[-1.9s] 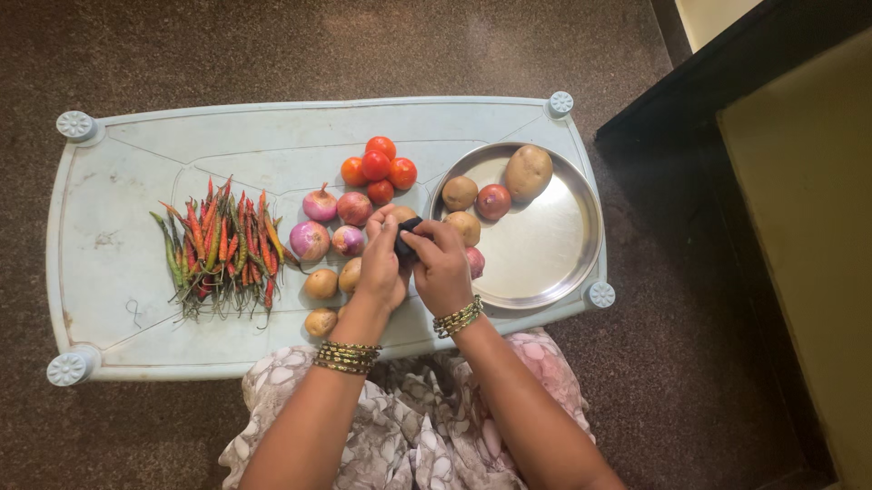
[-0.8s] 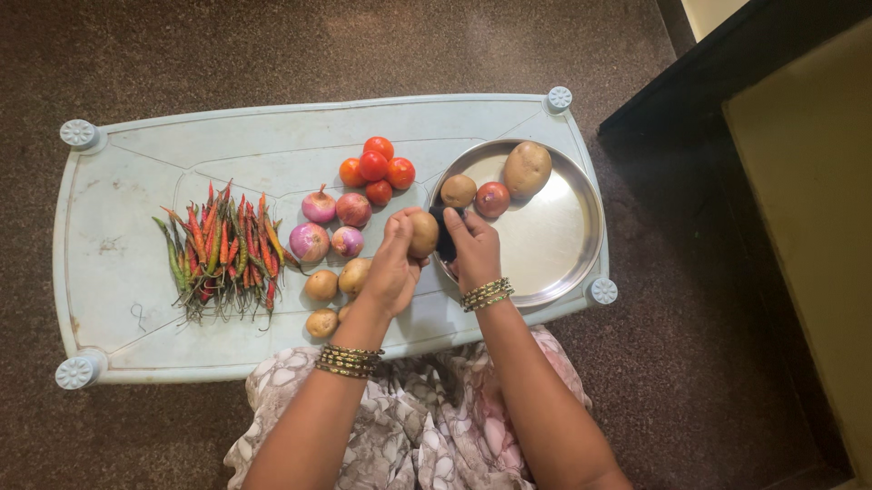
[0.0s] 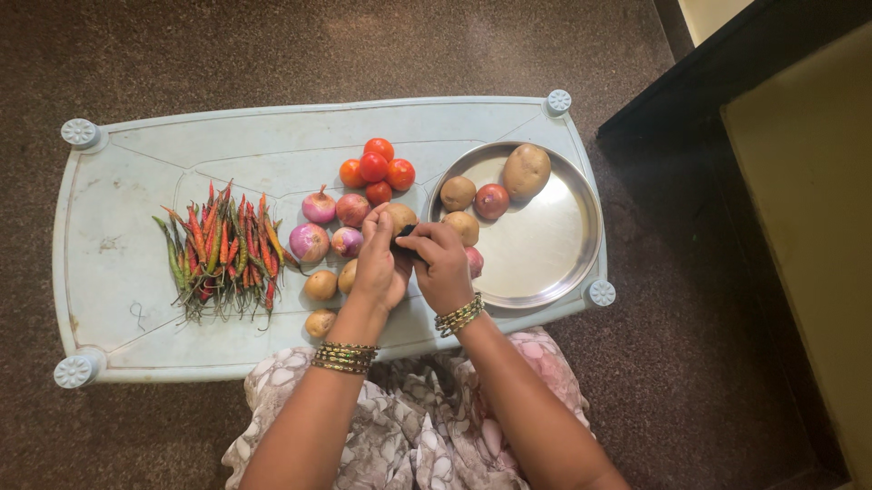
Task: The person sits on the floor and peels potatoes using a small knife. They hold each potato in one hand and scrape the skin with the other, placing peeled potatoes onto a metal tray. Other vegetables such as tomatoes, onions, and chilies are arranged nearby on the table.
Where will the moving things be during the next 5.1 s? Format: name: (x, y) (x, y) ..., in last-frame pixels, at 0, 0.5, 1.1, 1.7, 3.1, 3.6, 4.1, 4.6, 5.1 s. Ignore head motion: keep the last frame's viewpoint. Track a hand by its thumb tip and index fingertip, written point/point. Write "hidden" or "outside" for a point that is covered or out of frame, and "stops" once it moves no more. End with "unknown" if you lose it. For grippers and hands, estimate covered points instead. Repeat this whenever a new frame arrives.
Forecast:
brown potato: (399, 220) (425, 242) (415, 237) (398, 230) (391, 224) (409, 233) (365, 226) (413, 244) (393, 223)
small black scrubbing cloth: (405, 238) (446, 224) (442, 235) (424, 242) (419, 244) (422, 238) (468, 222) (455, 219) (398, 248)
left hand: (379, 215)/(388, 207) (415, 231)/(418, 221) (394, 218)/(408, 208) (375, 217)/(388, 204) (364, 211)/(386, 207) (399, 225)/(408, 212) (331, 226)/(359, 189) (390, 229)/(407, 217) (369, 219)/(384, 202)
right hand: (414, 255)/(402, 240) (444, 224)/(433, 219) (434, 230)/(430, 221) (418, 240)/(420, 231) (419, 248)/(414, 237) (427, 242)/(419, 225) (468, 214)/(471, 199) (457, 214)/(460, 199) (409, 262)/(395, 250)

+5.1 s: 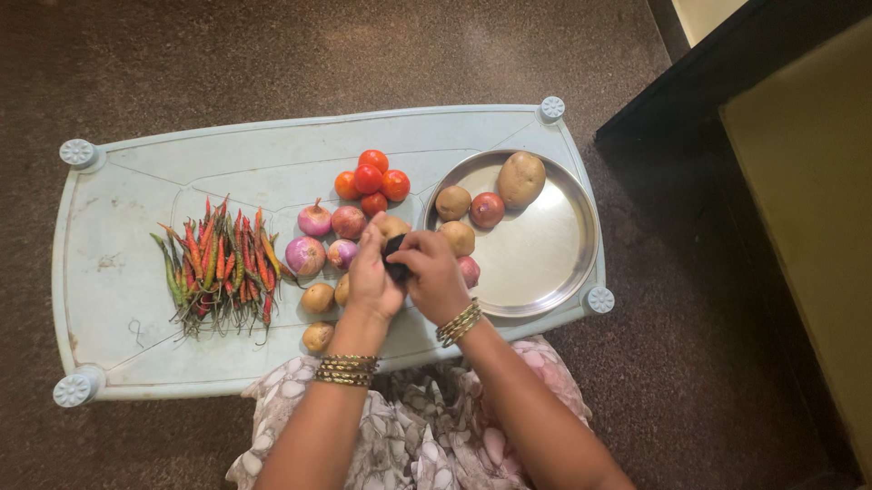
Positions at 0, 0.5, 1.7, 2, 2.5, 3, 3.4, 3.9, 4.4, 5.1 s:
brown potato: (392, 231) (415, 253) (391, 231) (388, 235) (421, 246) (393, 235) (400, 241) (422, 255) (390, 234) (409, 253)
small black scrubbing cloth: (396, 256) (423, 238) (396, 259) (407, 241) (429, 225) (401, 237) (411, 233) (426, 230) (390, 258) (421, 240)
left hand: (369, 227)/(384, 211) (393, 230)/(413, 221) (365, 224)/(383, 214) (367, 223)/(382, 211) (399, 232)/(418, 219) (372, 225)/(391, 214) (382, 228)/(395, 215) (414, 241)/(420, 226) (360, 223)/(386, 215) (396, 232)/(405, 223)
right hand: (408, 269)/(394, 258) (433, 246)/(420, 229) (393, 269)/(391, 258) (407, 249)/(404, 238) (438, 222)/(427, 219) (407, 249)/(404, 238) (414, 241)/(411, 228) (433, 230)/(428, 224) (393, 273)/(386, 264) (420, 240)/(415, 229)

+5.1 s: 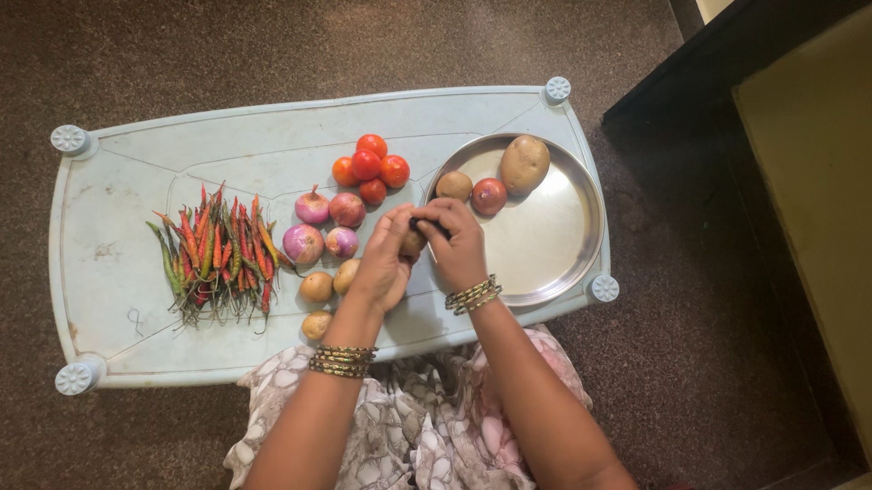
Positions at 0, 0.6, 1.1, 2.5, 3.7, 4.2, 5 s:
brown potato: (411, 240) (402, 230) (403, 233) (408, 238) (398, 215) (423, 236) (393, 219)
small black scrubbing cloth: (424, 226) (411, 229) (408, 235) (410, 224) (395, 229) (433, 214) (394, 233)
left hand: (398, 218)/(407, 208) (384, 215)/(398, 201) (383, 213)/(403, 202) (390, 215)/(403, 208) (371, 212)/(392, 201) (414, 224)/(415, 212) (366, 209)/(390, 198)
right hand: (422, 226)/(417, 215) (410, 234)/(409, 224) (407, 232)/(406, 221) (415, 226)/(411, 215) (399, 237)/(393, 226) (438, 206)/(428, 208) (395, 250)/(392, 242)

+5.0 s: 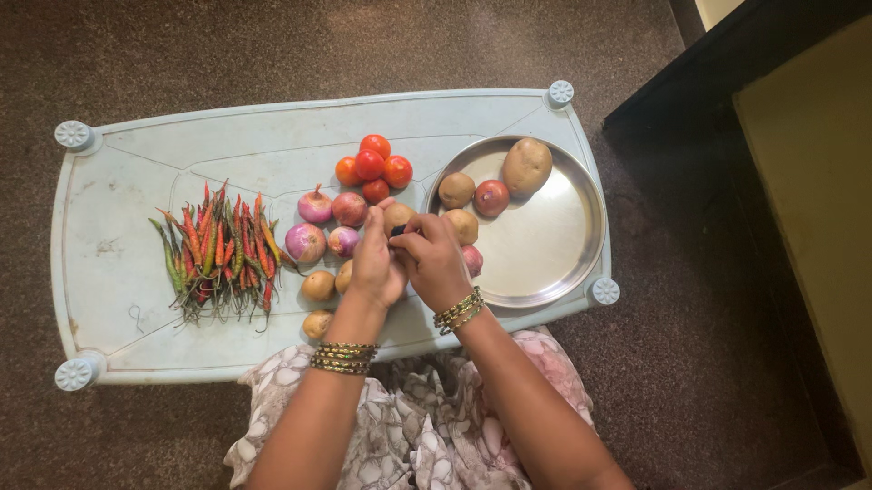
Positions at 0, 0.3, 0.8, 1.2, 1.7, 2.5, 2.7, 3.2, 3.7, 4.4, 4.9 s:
brown potato: (396, 219) (406, 228) (412, 231) (394, 214) (401, 215) (425, 234) (411, 240) (388, 214) (432, 236) (387, 213) (400, 220)
small black scrubbing cloth: (398, 233) (406, 225) (422, 214) (402, 231) (403, 235) (430, 211) (412, 216) (394, 227) (441, 210) (393, 237) (426, 227)
left hand: (369, 209)/(393, 198) (381, 209)/(411, 206) (396, 215)/(399, 211) (375, 207)/(383, 196) (383, 210)/(391, 198) (424, 226)/(425, 210) (395, 216)/(406, 206) (364, 208)/(383, 199) (424, 224)/(429, 209) (360, 206)/(393, 203) (379, 207)/(406, 197)
right hand: (398, 250)/(395, 242) (407, 238)/(401, 226) (428, 214)/(423, 208) (399, 239)/(402, 229) (401, 237)/(403, 226) (439, 211)/(433, 205) (415, 228)/(411, 215) (396, 247)/(391, 238) (448, 209)/(442, 203) (399, 252)/(397, 241) (431, 224)/(423, 209)

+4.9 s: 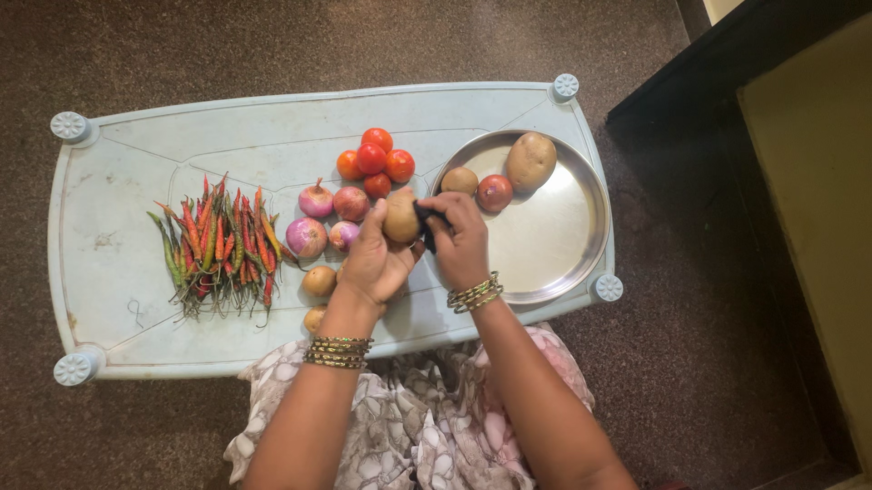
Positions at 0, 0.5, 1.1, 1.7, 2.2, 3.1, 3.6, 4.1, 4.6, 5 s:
brown potato: (401, 216) (420, 230) (394, 218) (416, 231) (436, 243) (425, 230) (404, 214) (407, 216) (421, 232) (410, 219)
small black scrubbing cloth: (426, 225) (436, 209) (409, 219) (421, 216) (431, 214) (436, 207) (403, 223) (405, 222) (432, 209) (408, 223)
left hand: (379, 203)/(406, 193) (404, 215)/(419, 202) (374, 204)/(392, 193) (386, 212)/(426, 205) (422, 228)/(415, 201) (421, 219)/(420, 203) (362, 207)/(402, 198) (364, 205)/(411, 198) (383, 213)/(422, 206) (374, 210)/(412, 202)
right hand: (432, 221)/(424, 206) (441, 211)/(432, 200) (412, 232)/(409, 217) (409, 232)/(402, 219) (444, 201)/(429, 209) (442, 210)/(438, 200) (404, 244)/(400, 234) (405, 239)/(399, 230) (437, 210)/(440, 206) (405, 241)/(403, 230)

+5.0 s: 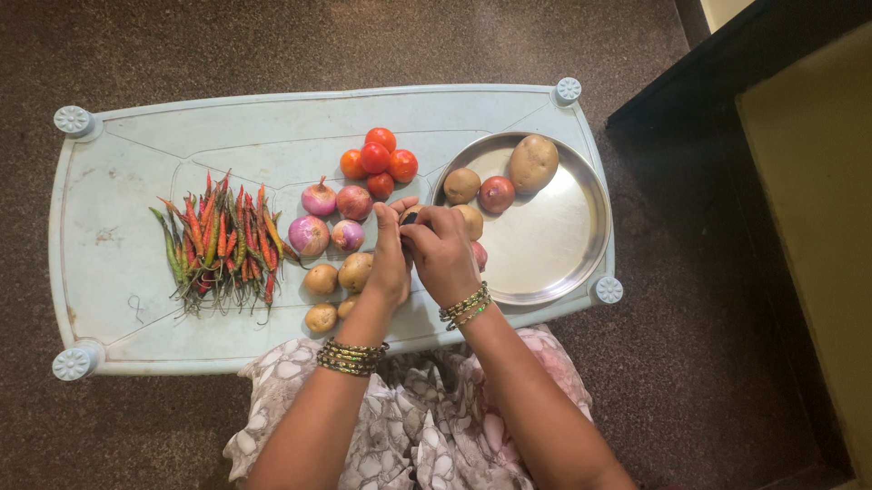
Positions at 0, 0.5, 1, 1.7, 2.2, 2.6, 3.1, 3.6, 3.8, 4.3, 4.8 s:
brown potato: (410, 218) (411, 229) (427, 232) (414, 235) (390, 213) (421, 233) (411, 234) (410, 236) (433, 238) (441, 248) (426, 255)
small black scrubbing cloth: (409, 222) (416, 216) (416, 214) (416, 212) (406, 226) (426, 209) (412, 212) (422, 220) (443, 215) (499, 249) (569, 235)
left hand: (375, 208)/(413, 201) (370, 206)/(415, 202) (437, 229)/(426, 207) (396, 209)/(410, 198) (367, 202)/(383, 186) (410, 213)/(416, 207) (393, 209)/(405, 201) (397, 208)/(409, 204) (430, 224)/(431, 212) (433, 234)/(432, 230) (420, 243)/(417, 234)
right hand: (405, 240)/(403, 229) (419, 234)/(417, 224) (442, 208)/(436, 207) (421, 225)/(415, 212) (406, 243)/(403, 238) (431, 213)/(425, 205) (417, 228)/(414, 217) (423, 228)/(419, 215) (451, 219)/(446, 215) (519, 238)/(510, 225) (587, 236)/(565, 190)

